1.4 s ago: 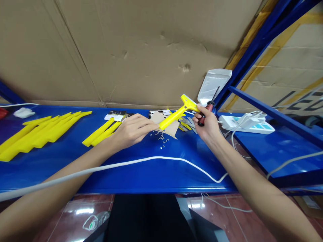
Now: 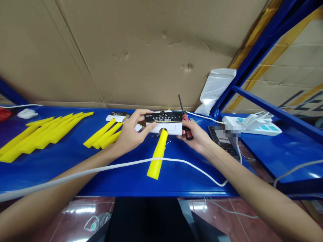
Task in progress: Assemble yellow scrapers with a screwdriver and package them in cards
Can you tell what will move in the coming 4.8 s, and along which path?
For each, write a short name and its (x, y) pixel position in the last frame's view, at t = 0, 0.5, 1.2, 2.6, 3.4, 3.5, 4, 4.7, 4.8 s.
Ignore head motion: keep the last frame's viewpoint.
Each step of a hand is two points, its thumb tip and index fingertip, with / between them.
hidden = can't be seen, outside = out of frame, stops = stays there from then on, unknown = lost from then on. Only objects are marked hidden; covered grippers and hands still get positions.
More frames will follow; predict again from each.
yellow scraper: (160, 148) (158, 138) (156, 137) (143, 143) (150, 127) (149, 124) (139, 137) (129, 133) (124, 128)
black and white packaging card: (164, 123) (166, 116) (164, 115) (166, 131) (165, 122) (162, 115) (154, 112) (140, 102) (135, 98)
left hand: (156, 125)/(153, 114) (158, 123)/(156, 115) (159, 124)/(166, 121) (162, 130)/(161, 129) (158, 128)/(161, 122) (159, 124)/(157, 125) (157, 115)/(152, 124) (142, 112)/(137, 117) (136, 109)/(135, 111)
right hand: (175, 120)/(180, 122) (179, 117)/(182, 116) (178, 116)/(183, 119) (167, 128)/(177, 128) (173, 119)/(174, 120) (173, 119)/(172, 120) (171, 119)/(175, 123) (169, 123)/(173, 127) (169, 123)/(173, 127)

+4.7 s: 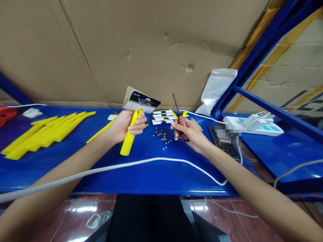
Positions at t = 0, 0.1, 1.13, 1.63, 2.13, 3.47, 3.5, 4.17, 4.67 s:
yellow scraper: (131, 132) (126, 127) (85, 129) stops
black and white packaging card: (141, 101) (136, 97) (103, 113) (103, 116) stops
red-handled screwdriver: (180, 118) (180, 118) (184, 116) (182, 118) (185, 115) (184, 117) (184, 117) (198, 109) (193, 105)
yellow scraper: hidden hidden hidden (70, 127) (88, 103) (145, 138) (145, 139) (148, 148) (146, 153)
metal scraper blade: hidden hidden hidden hidden hidden hidden hidden (184, 113) (176, 110)
left hand: (143, 111)/(138, 116) (138, 109)/(136, 111) (107, 118)/(98, 122) (89, 121)/(77, 119) (93, 102)/(91, 104) (155, 126)/(150, 128) (155, 127)/(151, 129) (162, 136)/(162, 136) (164, 136)/(164, 141)
right hand: (169, 123)/(174, 127) (170, 123)/(174, 127) (173, 120)/(177, 123) (171, 123)/(176, 124) (175, 118)/(178, 122) unknown

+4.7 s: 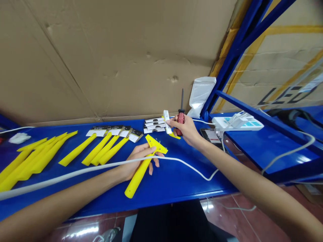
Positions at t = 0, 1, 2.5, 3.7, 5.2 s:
red-handled screwdriver: (181, 114) (164, 129) (173, 123) (175, 121) (174, 125)
yellow scraper: (143, 165) (140, 170) (137, 172) stops
metal scraper blade: (167, 120) (157, 146) (154, 145) stops
small yellow clamp plate: hidden (178, 135) (173, 133) (166, 134) (156, 129)
left hand: (159, 146)/(159, 151) (157, 148)/(156, 162) (156, 148)/(152, 157) stops
right hand: (166, 121)/(177, 121) (151, 145)/(162, 141) (174, 130)/(175, 127) (164, 128)/(168, 128) (160, 131)/(167, 130)

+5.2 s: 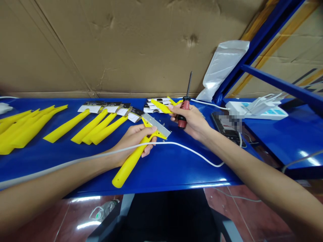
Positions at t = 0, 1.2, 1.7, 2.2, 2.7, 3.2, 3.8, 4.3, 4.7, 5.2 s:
red-handled screwdriver: (186, 101) (170, 110) (168, 111) (170, 109) (167, 113) (164, 117) (166, 114) (165, 115) (164, 117) (167, 115)
small yellow clamp plate: (161, 107) (153, 124) (153, 123) (152, 123) (152, 125) (156, 126) (158, 125) (158, 126) (159, 130) (158, 129)
right hand: (166, 108)/(174, 109) (156, 119)/(166, 123) (155, 120)/(167, 123) (158, 119)/(164, 120) (156, 123)/(164, 125) (155, 126)/(164, 129) (156, 123)/(166, 126) stops

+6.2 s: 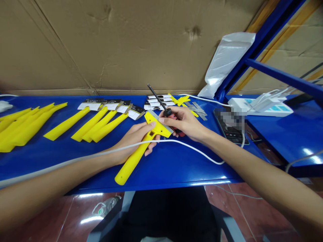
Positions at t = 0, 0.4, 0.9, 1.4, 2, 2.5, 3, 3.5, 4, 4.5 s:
red-handled screwdriver: (167, 112) (167, 112) (167, 113) (166, 113) (165, 114) (165, 114) (166, 113) (172, 106) (170, 108) (167, 111)
yellow scraper: (137, 153) (137, 153) (137, 154) (136, 155) (137, 155) (138, 155) (138, 150) (136, 146) (136, 147) (137, 148)
metal scraper blade: (161, 122) (162, 123) (162, 123) (162, 123) (161, 122) (161, 122) (162, 121) (153, 111) (156, 113) (159, 118)
small yellow clamp plate: (158, 125) (158, 126) (158, 127) (158, 126) (158, 127) (158, 126) (159, 125) (151, 116) (153, 118) (157, 122)
left hand: (161, 121)/(158, 134) (161, 122)/(160, 131) (161, 123)/(159, 132) (161, 125)/(159, 132) (160, 124)/(158, 133) (161, 124)/(159, 137) (161, 126)/(158, 141) (154, 119)/(150, 132) (157, 120)/(152, 131) (160, 123)/(155, 134)
right hand: (158, 121)/(160, 120) (160, 121)/(156, 117) (158, 124)/(157, 118) (157, 125)/(158, 119) (157, 123)/(160, 124) (156, 125)/(164, 127) (156, 122)/(168, 125) (161, 110)/(175, 116) (160, 112)/(171, 118) (159, 120)/(165, 121)

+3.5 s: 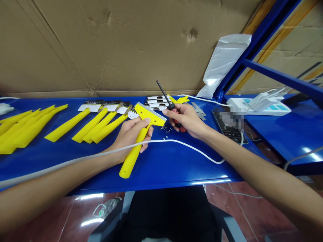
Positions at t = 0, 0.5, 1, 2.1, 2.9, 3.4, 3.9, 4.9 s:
red-handled screwdriver: (171, 106) (169, 108) (166, 111) (166, 125) (173, 116) (171, 119) (171, 114) (173, 109)
yellow scraper: (136, 146) (136, 147) (137, 148) (131, 132) (134, 137) (135, 143) (134, 143) (137, 145)
metal scraper blade: (152, 112) (155, 114) (158, 119) (141, 103) (146, 108) (152, 112) (152, 112) (155, 116)
small yellow clamp plate: (150, 116) (152, 119) (156, 123) (139, 107) (144, 111) (150, 116) (150, 117) (152, 119)
left hand: (154, 119)/(149, 132) (157, 121)/(152, 131) (159, 124)/(154, 135) (144, 108)/(141, 116) (147, 114)/(144, 122) (152, 117)/(148, 130) (152, 118)/(148, 129) (156, 122)/(154, 135)
right hand: (161, 110)/(174, 116) (159, 113)/(170, 118) (158, 121)/(164, 121) (163, 143)/(162, 137) (167, 133)/(167, 128) (166, 132)/(168, 129) (165, 127)/(169, 125) (158, 126)/(174, 121)

